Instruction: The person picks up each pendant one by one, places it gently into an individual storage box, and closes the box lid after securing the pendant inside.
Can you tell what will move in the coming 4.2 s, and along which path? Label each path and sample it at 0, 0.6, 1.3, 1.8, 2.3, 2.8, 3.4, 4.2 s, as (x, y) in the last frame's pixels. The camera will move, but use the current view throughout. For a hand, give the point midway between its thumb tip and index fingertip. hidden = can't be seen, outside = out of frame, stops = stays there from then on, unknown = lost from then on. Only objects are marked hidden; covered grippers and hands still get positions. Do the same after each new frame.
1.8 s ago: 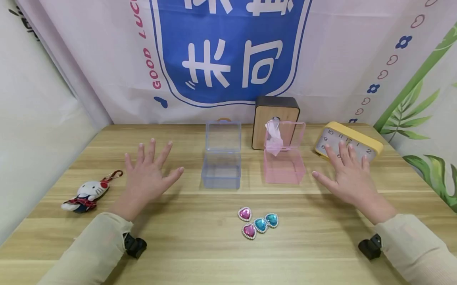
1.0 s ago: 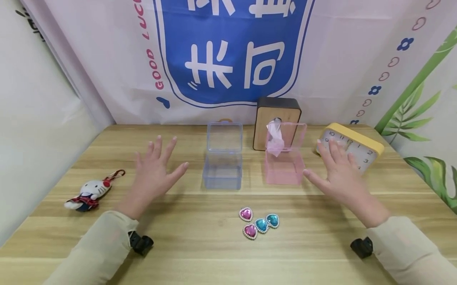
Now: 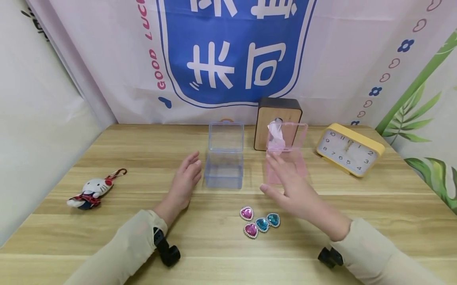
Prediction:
pink heart pendant: (246, 213) (246, 213) (246, 213) (246, 213) (247, 208) (248, 198) (239, 181) (225, 167)
left hand: (194, 157) (202, 160) (207, 162) stops
right hand: (258, 171) (241, 187) (236, 206) (237, 212) (237, 207) (240, 195) (233, 176) (220, 163)

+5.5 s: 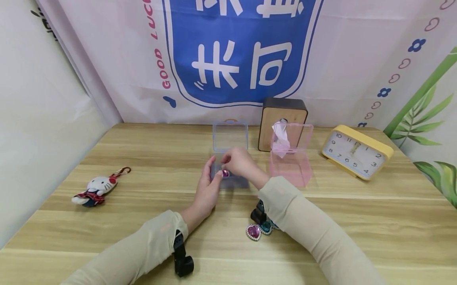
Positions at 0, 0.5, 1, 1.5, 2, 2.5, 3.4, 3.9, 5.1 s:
pink heart pendant: (253, 232) (253, 232) (253, 232) (253, 232) (253, 232) (253, 232) (251, 229) (250, 218) (247, 197)
right hand: (216, 165) (220, 157) (229, 157) (237, 168) (240, 189) (242, 221) (241, 231) (242, 221) (238, 192)

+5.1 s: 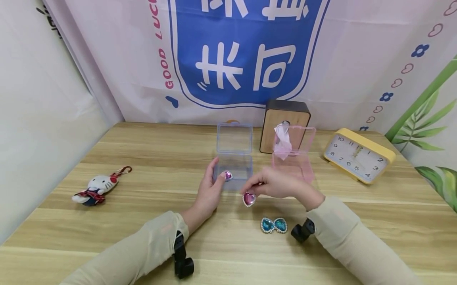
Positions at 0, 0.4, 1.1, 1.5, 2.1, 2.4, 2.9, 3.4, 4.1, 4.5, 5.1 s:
pink heart pendant: (249, 199) (246, 187) (239, 169) (239, 173) (237, 180) stops
right hand: (240, 193) (237, 182) (231, 165) (231, 167) (226, 175) (224, 175) (226, 168) (242, 167) (262, 199) (263, 212) (258, 218)

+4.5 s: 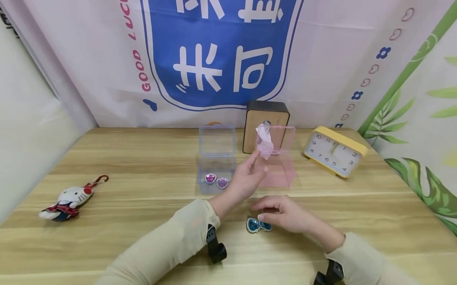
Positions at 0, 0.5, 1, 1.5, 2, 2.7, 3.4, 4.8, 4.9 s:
blue heart pendant: (253, 225) (253, 225) (254, 225) (262, 223) (266, 213) (273, 184) (269, 164) (262, 171) (262, 172)
right hand: (248, 213) (244, 220) (244, 222) (252, 220) (260, 209) (268, 179) (263, 160) (255, 164) (256, 161)

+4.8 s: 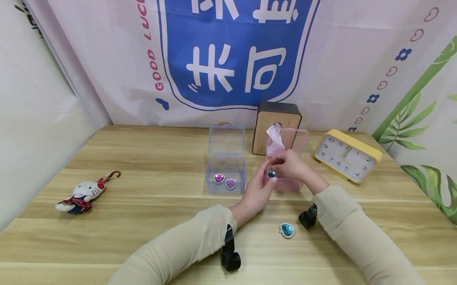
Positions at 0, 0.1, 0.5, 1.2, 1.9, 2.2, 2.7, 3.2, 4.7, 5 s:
blue heart pendant: (287, 230) (287, 230) (287, 230) (287, 230) (288, 229) (288, 228) (288, 227) (290, 225) (292, 170) (289, 171)
right hand: (264, 166) (266, 163) (279, 166) (282, 208) (276, 227) (276, 228) (278, 226) (281, 218) (287, 164) (281, 166)

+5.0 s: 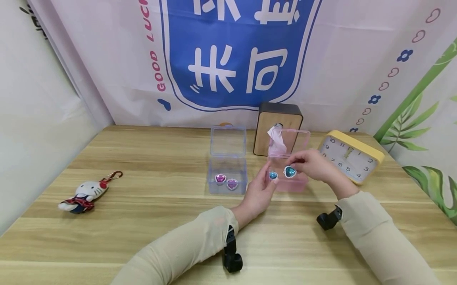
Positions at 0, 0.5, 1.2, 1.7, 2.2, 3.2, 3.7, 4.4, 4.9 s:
blue heart pendant: (290, 172) (284, 182) stops
right hand: (283, 166) (274, 176) (271, 170) (299, 153) (297, 148) (302, 155) (301, 165) (298, 169) (299, 168)

